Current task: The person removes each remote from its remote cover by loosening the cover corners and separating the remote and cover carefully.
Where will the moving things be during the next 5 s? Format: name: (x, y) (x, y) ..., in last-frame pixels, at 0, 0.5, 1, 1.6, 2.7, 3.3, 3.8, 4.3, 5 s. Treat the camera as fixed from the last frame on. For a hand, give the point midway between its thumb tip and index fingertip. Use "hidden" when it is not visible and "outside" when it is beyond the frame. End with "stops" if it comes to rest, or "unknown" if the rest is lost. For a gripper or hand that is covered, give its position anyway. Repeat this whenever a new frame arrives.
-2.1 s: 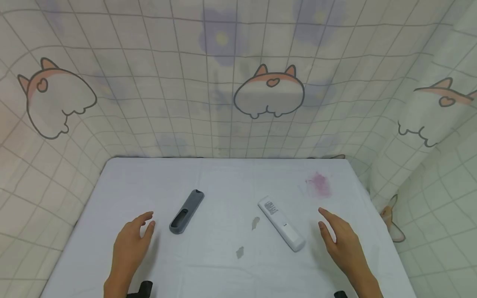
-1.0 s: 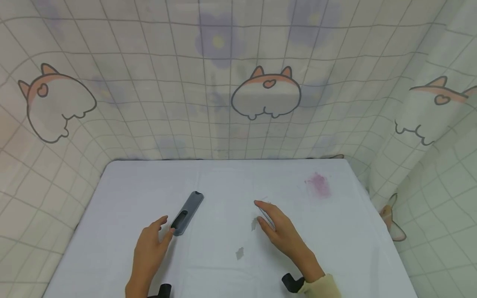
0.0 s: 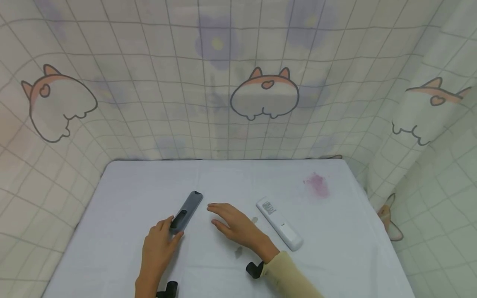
black remote in gray cover: (186, 213) (186, 212) (186, 212) (186, 211) (190, 207) (199, 202) (209, 208) (216, 214) (226, 217)
left hand: (179, 222) (178, 223) (180, 221) (180, 219) (186, 209) (194, 200) (201, 195) (210, 196) (221, 200)
right hand: (211, 212) (196, 215) (190, 211) (186, 212) (194, 202) (203, 198) (212, 199) (219, 202) (229, 205)

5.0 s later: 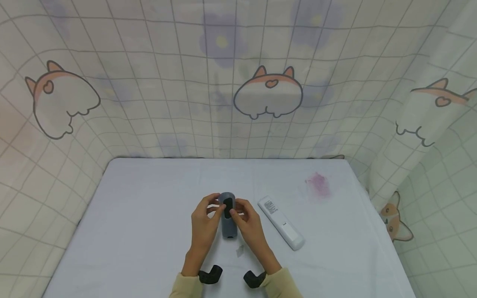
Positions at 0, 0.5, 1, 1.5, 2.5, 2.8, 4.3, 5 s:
left hand: (224, 198) (225, 200) (226, 201) (227, 201) (223, 202) (222, 203) (230, 204) (233, 209)

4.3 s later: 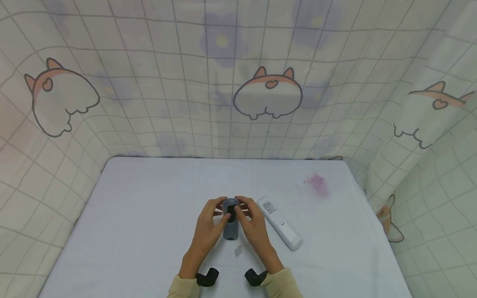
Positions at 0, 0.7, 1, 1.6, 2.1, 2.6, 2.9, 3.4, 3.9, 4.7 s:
left hand: (229, 204) (232, 209) (232, 209) (233, 210) (233, 213) (233, 213) (233, 213) (233, 212) (225, 204) (222, 205)

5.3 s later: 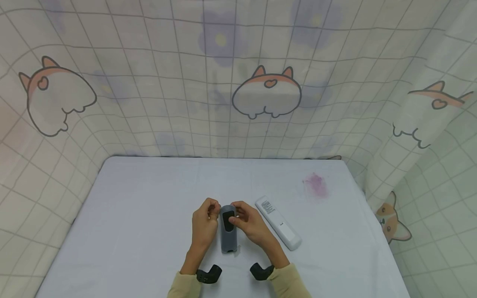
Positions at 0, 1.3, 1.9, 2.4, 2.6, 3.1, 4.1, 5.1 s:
left hand: (219, 206) (221, 211) (222, 210) (223, 210) (223, 210) (224, 211) (228, 222) (229, 224)
right hand: (228, 211) (231, 212) (231, 214) (231, 216) (230, 217) (230, 217) (233, 209) (238, 200)

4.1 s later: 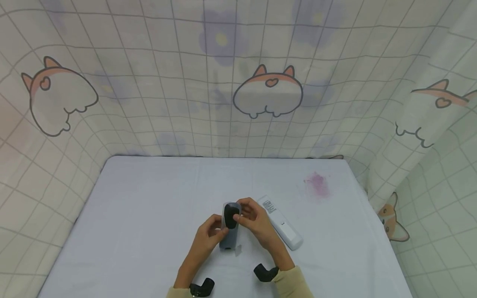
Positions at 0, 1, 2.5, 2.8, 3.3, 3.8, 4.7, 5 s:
right hand: (234, 209) (239, 200) (244, 202) (246, 203) (241, 201) (244, 207) (243, 211) (243, 211)

